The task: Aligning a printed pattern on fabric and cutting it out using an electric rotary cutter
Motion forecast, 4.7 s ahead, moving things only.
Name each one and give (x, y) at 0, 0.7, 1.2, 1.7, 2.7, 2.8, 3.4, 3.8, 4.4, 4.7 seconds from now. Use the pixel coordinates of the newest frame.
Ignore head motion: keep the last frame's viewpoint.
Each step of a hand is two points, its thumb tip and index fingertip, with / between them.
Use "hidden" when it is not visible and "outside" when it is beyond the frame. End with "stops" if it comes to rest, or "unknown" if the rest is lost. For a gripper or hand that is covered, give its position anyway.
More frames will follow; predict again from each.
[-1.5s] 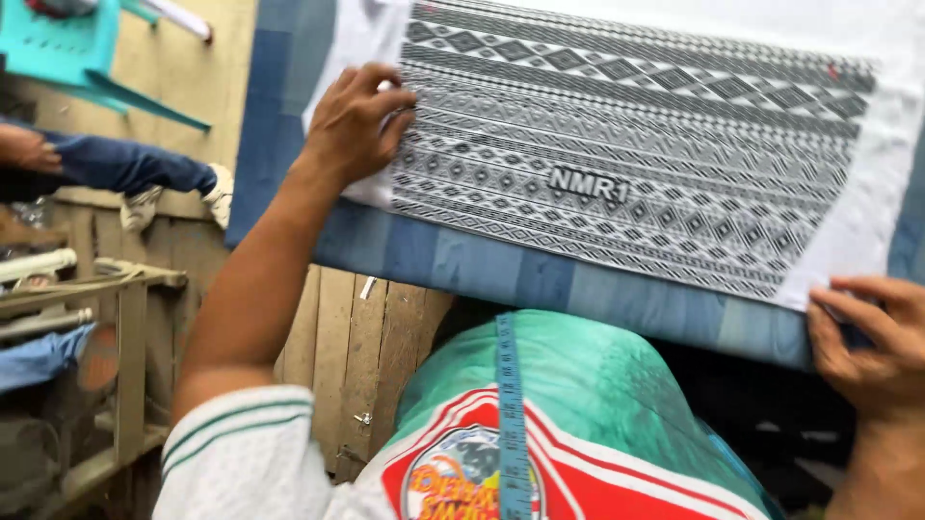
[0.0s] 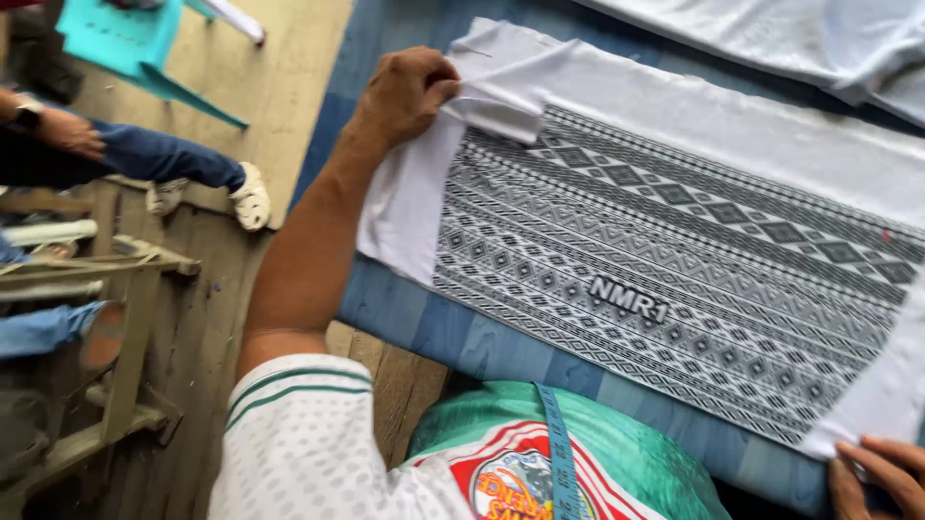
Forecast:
white fabric panel with black geometric print: (658, 231) (650, 237) (654, 229) (644, 224) (644, 224) (643, 222) (610, 215) stops
left hand: (453, 82)/(452, 83) (408, 78)/(417, 67) (463, 44)/(457, 38) (485, 111)/(490, 96) (433, 148)/(435, 117) (435, 147)/(430, 116) (435, 201)/(443, 184) (459, 272)/(467, 265) (641, 391)/(652, 386) (681, 415)/(691, 410)
right hand: (835, 448)/(846, 442) (829, 443)/(838, 440) (828, 438)/(840, 438) (828, 441)/(836, 436) (871, 268)/(873, 252) (872, 268)/(874, 251) (924, 285)/outside outside outside (878, 441)/(883, 442)

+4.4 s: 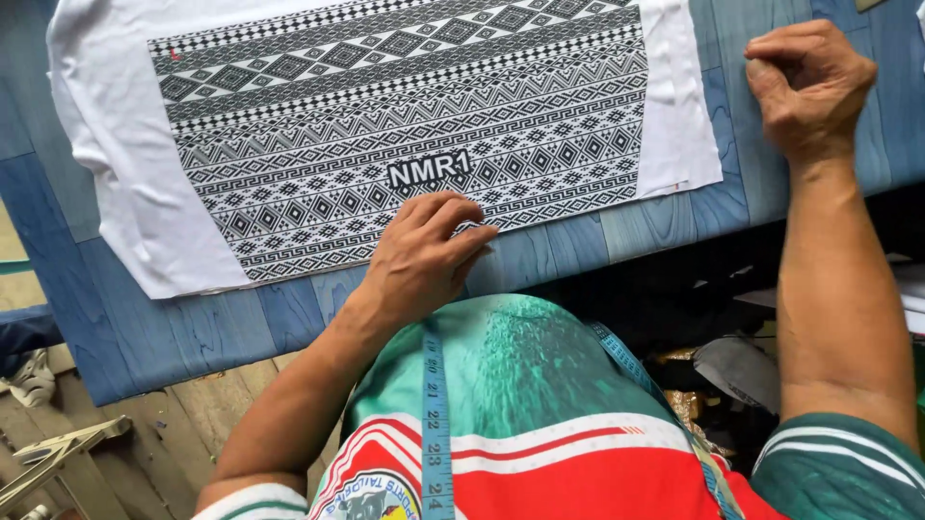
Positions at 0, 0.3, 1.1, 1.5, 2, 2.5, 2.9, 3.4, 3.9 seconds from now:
white fabric panel with black geometric print: (393, 116) (393, 116) (393, 116) (393, 116) (393, 116) (390, 121) (433, 82) (473, 82) (477, 78)
left hand: (487, 240)/(493, 229) (538, 237)/(542, 226) (668, 204)/(665, 193) (686, 192)/(684, 181) (680, 186)/(689, 170) (692, 157)/(692, 151) (663, 150)/(659, 170) (660, 145)/(660, 148) (672, 147)/(673, 149)
right hand: (751, 57)/(751, 54) (697, 147)/(698, 145) (792, 57)/(793, 49) (781, 36)/(773, 26) (910, 77)/(885, 55) (828, 21)/outside outside (687, 53)/(625, 11) (664, 15)/(623, 17)

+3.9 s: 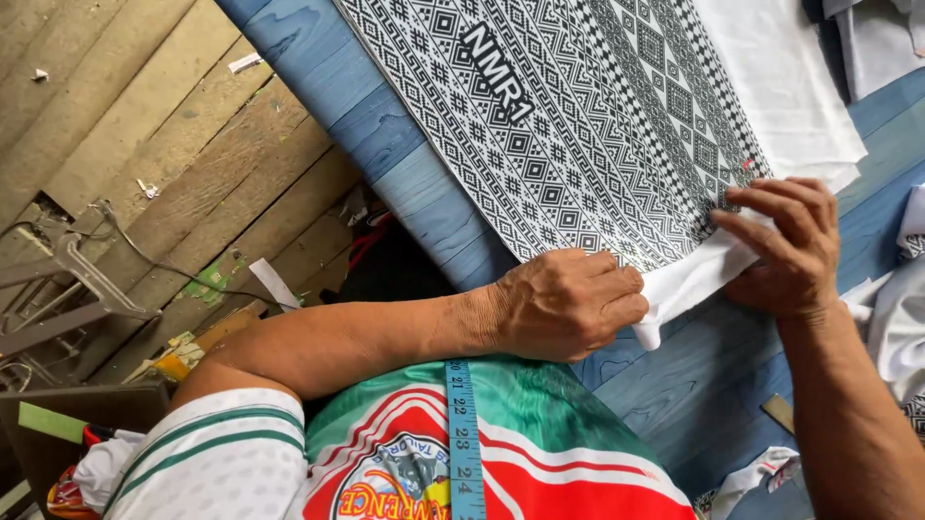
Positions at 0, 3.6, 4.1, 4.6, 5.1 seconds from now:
white fabric panel with black geometric print: (607, 101) outside outside outside outside
left hand: (624, 310)/(623, 310) outside outside outside outside

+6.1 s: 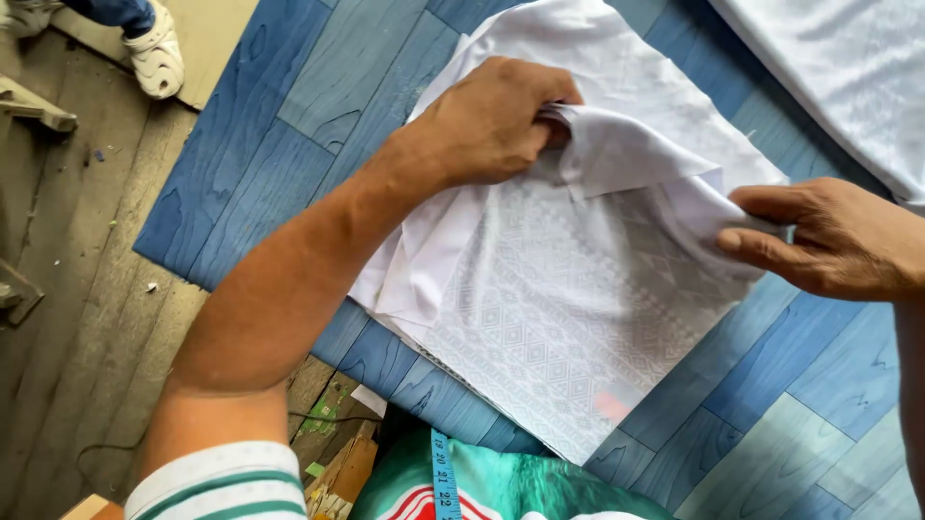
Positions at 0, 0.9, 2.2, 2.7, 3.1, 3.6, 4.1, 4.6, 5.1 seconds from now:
white fabric panel with black geometric print: (571, 231) (581, 233) (584, 249) (594, 242) (583, 264) (567, 329) (545, 330) stops
left hand: (548, 122)/(574, 122) (472, 188)/(472, 167) (616, 245)/(639, 183) (617, 168)/(673, 129) unknown
right hand: (719, 240)/(771, 253) (731, 234)/(725, 215) (748, 216)/(776, 176) (625, 341)/(625, 261) (633, 347)/(633, 250) (577, 417)/(580, 397) (517, 420)/(527, 418) (476, 390)/(477, 395) (476, 390)/(479, 398)

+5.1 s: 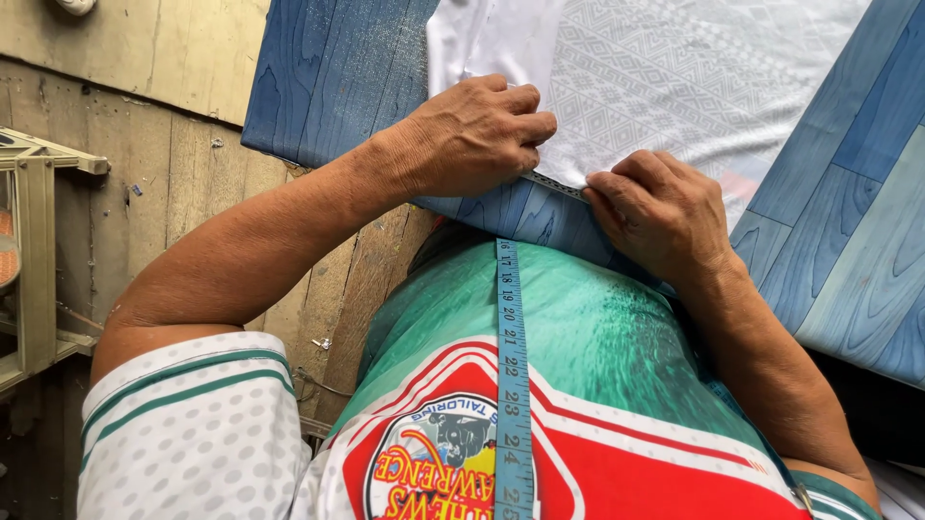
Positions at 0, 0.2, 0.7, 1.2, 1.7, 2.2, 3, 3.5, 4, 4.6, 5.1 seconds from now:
white fabric panel with black geometric print: (650, 75) (647, 73) (648, 73) (642, 77) (667, 53) (675, 42) (666, 40) (662, 43) (665, 33) (654, 37) (771, 53)
left hand: (524, 152)/(507, 157) (527, 156)/(507, 159) (528, 153)/(512, 160) (537, 154)/(516, 164) (564, 155)/(550, 151) (614, 150)/(635, 92) outside outside (718, 11)/outside (697, 156)/(725, 56) (693, 156)/(765, 96)
right hand: (588, 179)/(593, 183) (590, 177)/(595, 181) (590, 175)/(597, 178) (590, 181)/(598, 186) (590, 206)/(591, 199) (705, 204)/(726, 146) (703, 108)/(749, 22) (706, 112)/(753, 26) (724, 93)/outside (726, 21)/outside (774, 126)/(857, 70)

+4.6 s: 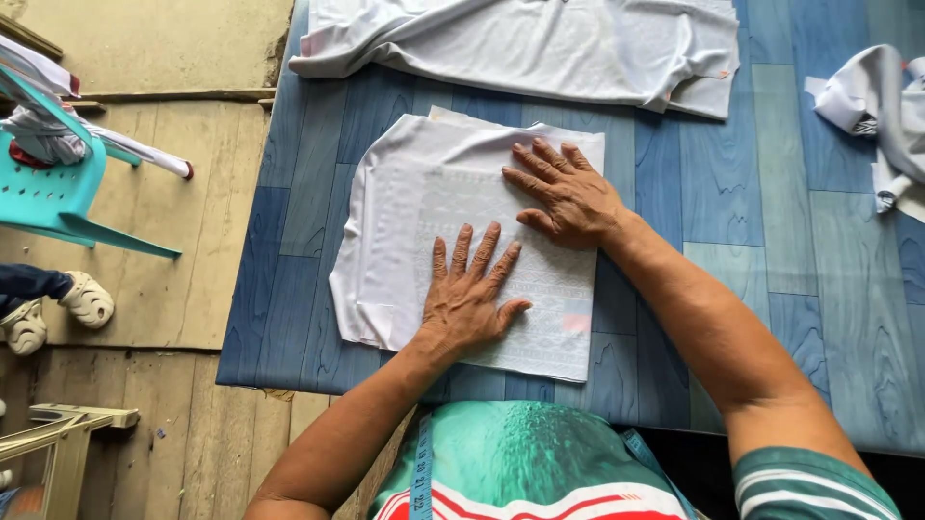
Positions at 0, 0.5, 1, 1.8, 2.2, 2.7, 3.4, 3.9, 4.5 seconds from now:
white fabric panel with black geometric print: (474, 243) (544, 235) (560, 243) (560, 246) (564, 250) (561, 248) (563, 252) (567, 242) (567, 251)
left hand: (531, 305)/(518, 243) (521, 308)/(551, 259) (557, 324)/(559, 267) (514, 257)/(520, 197) (524, 326)/(526, 267) (487, 185)/(473, 150) (525, 245)/(520, 190) (524, 257)/(521, 201) (503, 230)/(497, 176)
right hand: (516, 222)/(506, 171) (578, 270)/(616, 223) (588, 293)/(595, 238) (582, 278)/(598, 219) (581, 281)/(604, 227) (585, 282)/(607, 228) (604, 258)/(619, 203) (606, 252)/(621, 197) (596, 271)/(616, 208)

